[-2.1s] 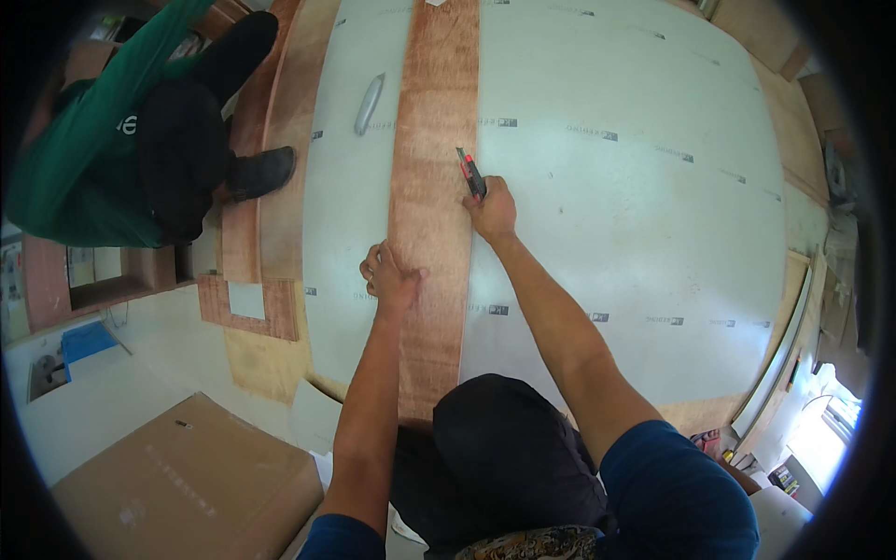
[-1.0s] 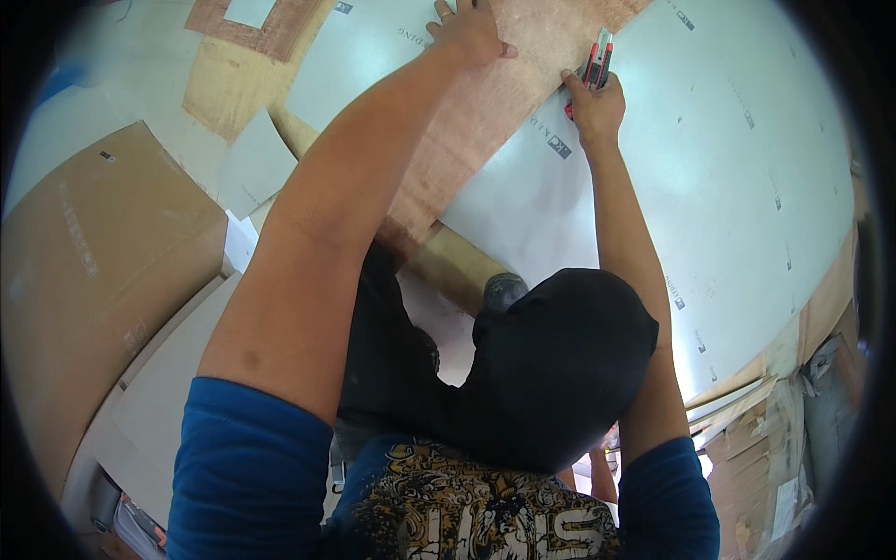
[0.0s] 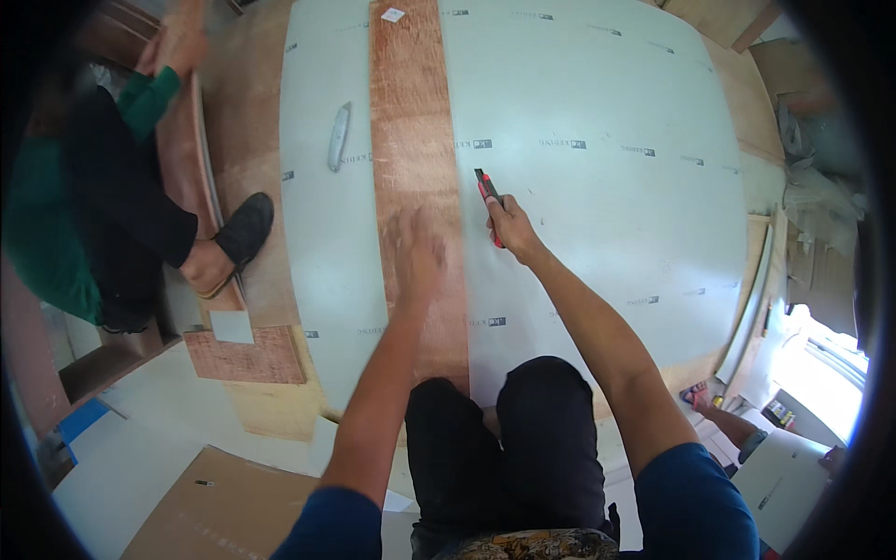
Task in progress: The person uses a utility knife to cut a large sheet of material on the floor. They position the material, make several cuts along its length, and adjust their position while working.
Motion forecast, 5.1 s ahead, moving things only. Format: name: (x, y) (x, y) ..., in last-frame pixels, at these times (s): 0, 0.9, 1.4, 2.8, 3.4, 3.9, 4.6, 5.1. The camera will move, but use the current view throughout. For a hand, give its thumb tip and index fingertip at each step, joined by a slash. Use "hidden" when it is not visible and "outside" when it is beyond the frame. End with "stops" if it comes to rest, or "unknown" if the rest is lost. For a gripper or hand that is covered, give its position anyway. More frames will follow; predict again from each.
red and black utility knife: (490, 200) (472, 160) (453, 148) (457, 155) (454, 169) (455, 181) (451, 171) (446, 167)
left hand: (433, 244)/(408, 212) (445, 218)/(428, 196) (437, 224)/(419, 202) (442, 224)/(422, 202) (438, 225)/(419, 202) (467, 189)/(451, 172) (456, 194)/(438, 168) (455, 194)/(436, 166)
right hand: (487, 199)/(490, 209) (468, 168)/(478, 162) (449, 160)/(465, 141) (450, 170)/(465, 167) (444, 183)/(459, 182) (436, 163)/(445, 173) (435, 130)/(419, 104) (428, 113)/(422, 108)

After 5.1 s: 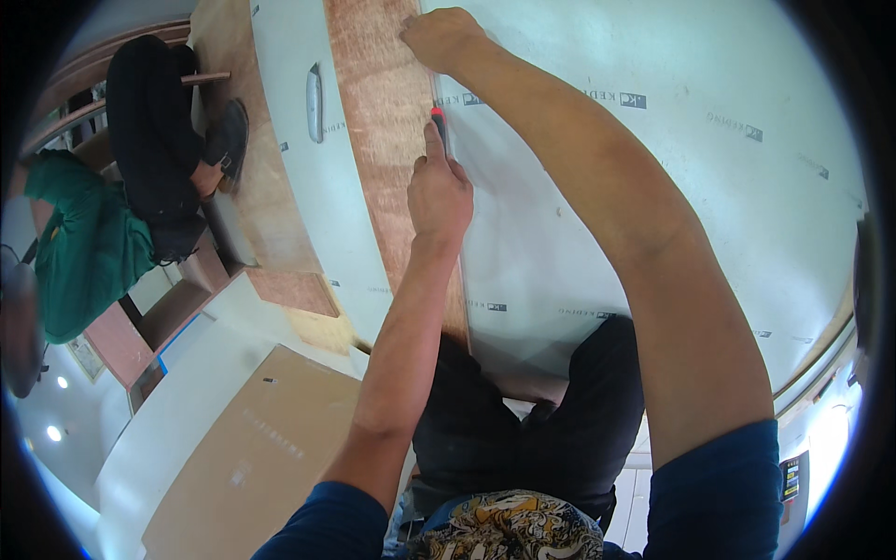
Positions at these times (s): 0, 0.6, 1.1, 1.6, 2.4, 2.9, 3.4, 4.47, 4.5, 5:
red and black utility knife: (438, 127) (437, 138) (440, 158) (443, 174) (452, 242) (455, 243) (457, 272) (464, 312) (464, 310) (419, 196)
left hand: (450, 163)/(424, 127) (448, 170)/(426, 131) (445, 193)/(426, 153) (449, 205)/(431, 165) (459, 276)/(441, 235) (462, 273)/(443, 234) (459, 300)/(446, 261) (465, 334)/(449, 309) (461, 336)/(444, 311) (427, 219)/(405, 185)
right hand: (423, 47)/(418, 40) (416, 41)/(418, 42) (422, 44)/(421, 41) (425, 49)/(424, 44) (429, 54)/(426, 29) (432, 143)/(427, 60) (432, 156)/(426, 77) (438, 167)/(429, 128) (438, 166)/(429, 130) (488, 42)/(495, 4)

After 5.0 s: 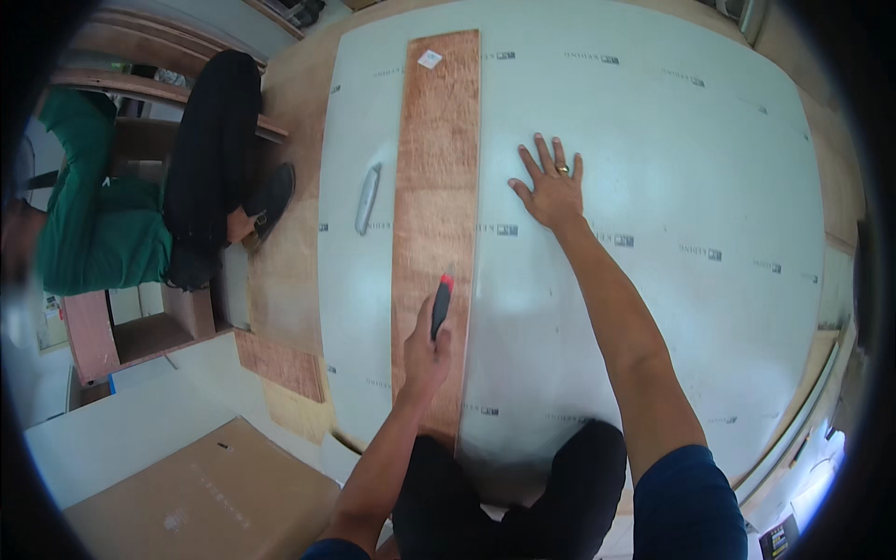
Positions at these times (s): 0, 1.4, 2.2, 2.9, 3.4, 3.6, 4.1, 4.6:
red and black utility knife: (441, 304) (407, 281) (418, 306) (412, 376) (404, 387) (381, 378) (451, 263) (491, 174)
long reddish plywood plank: (435, 217) (435, 217) (435, 217) (395, 297) (412, 278) (413, 245) (427, 213) (377, 179)
left hand: (445, 325)/(431, 292) (423, 293)/(402, 274) (440, 327)/(422, 327) (421, 395)/(401, 388) (412, 411)/(393, 396) (393, 398)/(374, 387) (446, 286)/(423, 262) (466, 183)/(454, 166)
right hand: (517, 183)/(527, 150) (514, 179)/(523, 148) (496, 361)/(514, 315) (499, 366)/(522, 306) (506, 370)/(531, 306) (502, 365)/(528, 305) (514, 324)/(536, 290) (503, 335)/(520, 304)

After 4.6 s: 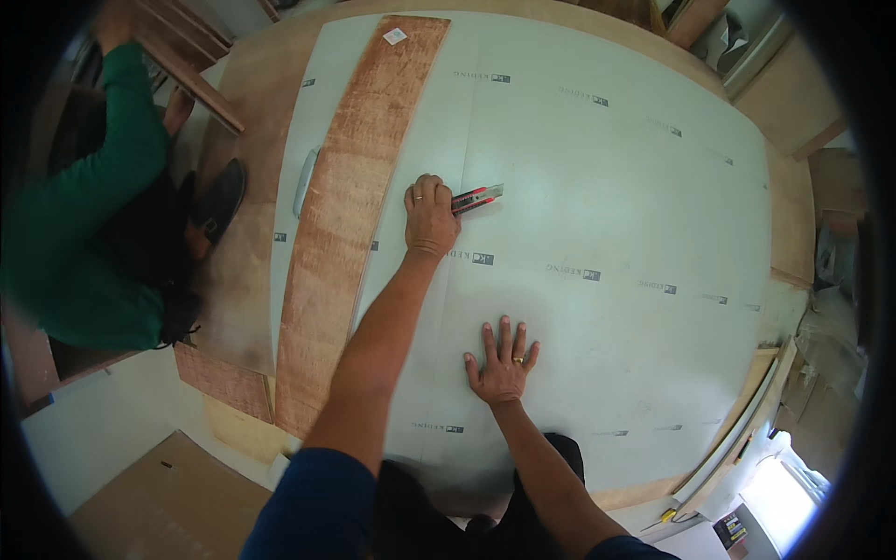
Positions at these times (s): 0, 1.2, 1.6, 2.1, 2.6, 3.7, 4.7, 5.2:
red and black utility knife: (475, 199) (477, 37) (477, 27) (480, 29) (479, 28) (479, 23) (482, 26) (481, 33)
left hand: (448, 205)/(439, 186) (479, 47)/(465, 33) (479, 35)/(472, 21) (480, 37)/(473, 24) (481, 36)/(473, 24) (481, 30)/(474, 19) (482, 34)/(475, 24) (482, 43)/(475, 33)
right hand: (471, 357)/(489, 327) (538, 130)/(554, 111) unknown

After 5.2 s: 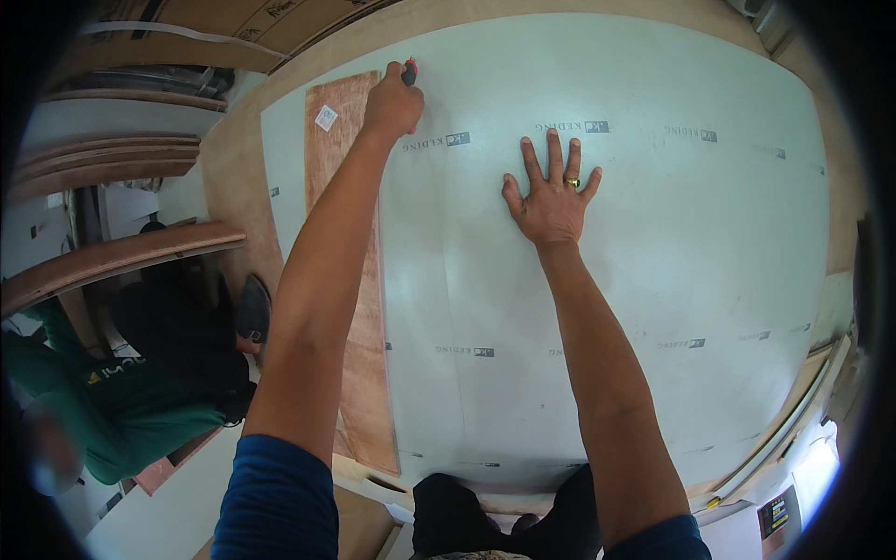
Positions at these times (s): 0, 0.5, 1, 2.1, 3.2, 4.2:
red and black utility knife: (409, 74) (410, 89) (418, 109) (424, 182) (435, 285) (399, 66)
left hand: (414, 91)/(404, 73) (417, 107)/(406, 89) (422, 130)/(409, 110) (428, 205)/(415, 181) (439, 299)/(425, 274) (408, 81)/(389, 61)

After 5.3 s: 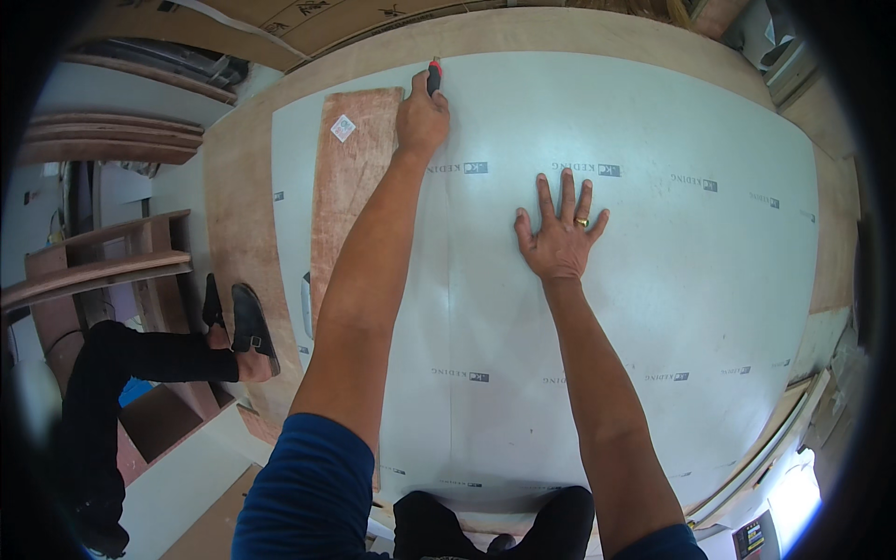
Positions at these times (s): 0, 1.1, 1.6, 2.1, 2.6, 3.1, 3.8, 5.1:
red and black utility knife: (434, 78) (433, 77) (431, 69) (430, 79) (433, 97) (439, 107) (434, 166) (444, 324)
left hand: (439, 93)/(425, 74) (437, 92)/(426, 73) (439, 79)/(428, 64) (433, 88)/(425, 73) (438, 110)/(427, 93) (443, 124)/(431, 102) (438, 181)/(425, 159) (450, 350)/(436, 322)

